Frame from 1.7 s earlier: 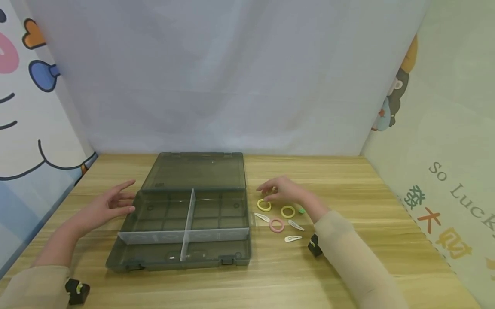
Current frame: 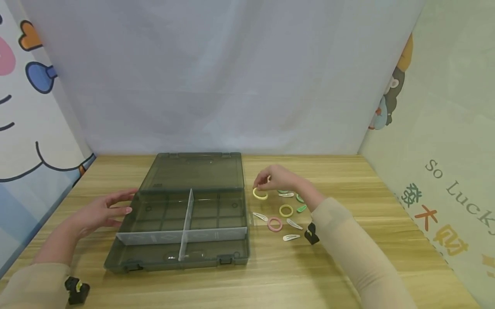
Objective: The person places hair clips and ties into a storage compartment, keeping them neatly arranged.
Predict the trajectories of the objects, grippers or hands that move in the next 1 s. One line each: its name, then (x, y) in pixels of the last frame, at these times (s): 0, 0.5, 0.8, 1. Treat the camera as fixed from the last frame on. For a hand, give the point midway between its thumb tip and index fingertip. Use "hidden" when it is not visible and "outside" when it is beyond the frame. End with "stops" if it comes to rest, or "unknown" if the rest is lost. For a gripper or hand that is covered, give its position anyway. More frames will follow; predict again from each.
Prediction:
yellow hair tie: (261, 193) (249, 184) (239, 180) (234, 178)
right hand: (252, 187) (242, 179) (233, 175) (227, 173)

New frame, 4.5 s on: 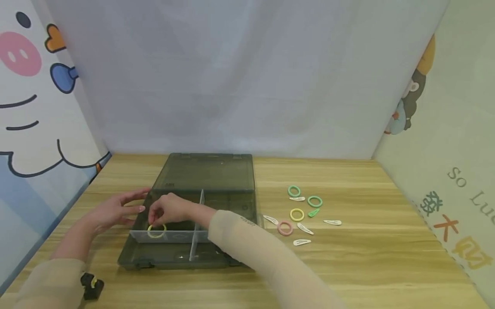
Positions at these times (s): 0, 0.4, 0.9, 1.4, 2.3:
right hand: (155, 221) (154, 223) (158, 213) (172, 210) (217, 195)

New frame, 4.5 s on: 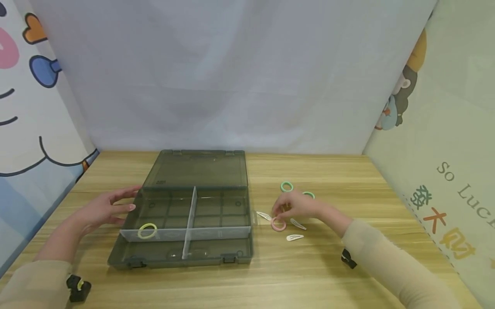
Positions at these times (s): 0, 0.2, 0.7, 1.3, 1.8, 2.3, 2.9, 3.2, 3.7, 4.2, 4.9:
pink hair tie: (278, 224) (279, 223) (278, 223) (278, 216) (275, 208) (262, 201) (240, 190) (228, 186) (208, 185) (186, 191) (171, 209)
right hand: (271, 214) (270, 215) (269, 215) (269, 208) (265, 201) (255, 194) (234, 183) (223, 179) (205, 179) (183, 185) (168, 200)

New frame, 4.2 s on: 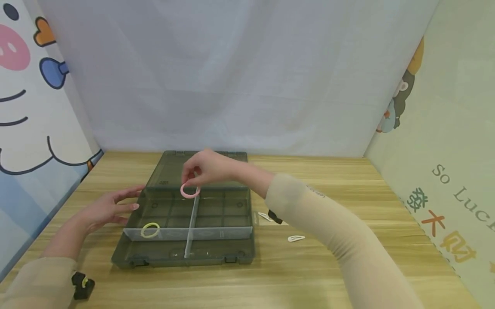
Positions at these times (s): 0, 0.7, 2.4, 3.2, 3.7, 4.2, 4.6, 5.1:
pink hair tie: (190, 190) (175, 207) (169, 231) stops
right hand: (187, 184) (172, 199) (165, 224) (170, 212) (185, 204) (211, 192) (234, 183) (265, 183)

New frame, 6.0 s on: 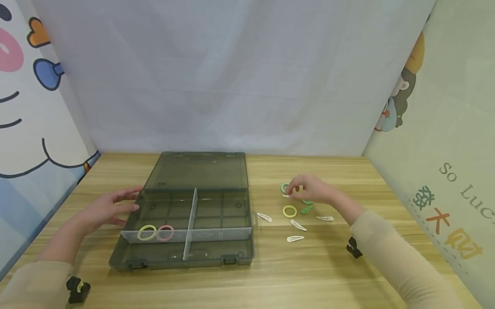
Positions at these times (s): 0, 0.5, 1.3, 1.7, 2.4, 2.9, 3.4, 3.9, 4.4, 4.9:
yellow hair tie: (290, 211) (290, 211) (290, 210) (290, 211) (290, 204) (286, 194) (269, 188) (243, 188) (211, 194) (188, 208)
right hand: (282, 194) (283, 201) (282, 204) (283, 204) (282, 197) (278, 187) (262, 180) (236, 180) (207, 186) (184, 200)

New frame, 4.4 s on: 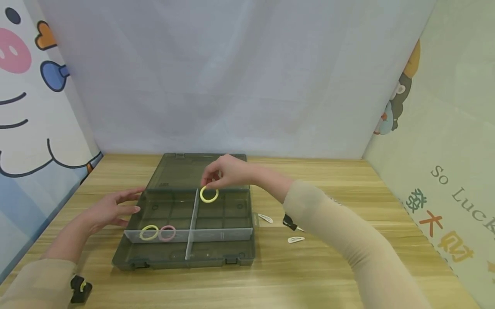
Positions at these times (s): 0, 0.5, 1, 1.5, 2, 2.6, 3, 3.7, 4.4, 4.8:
yellow hair tie: (209, 194) (186, 207) (178, 221) (180, 225) (184, 232) stops
right hand: (205, 186) (183, 199) (174, 213) (177, 217) (180, 222) (183, 217) (197, 211) (234, 195) (263, 185) (270, 182)

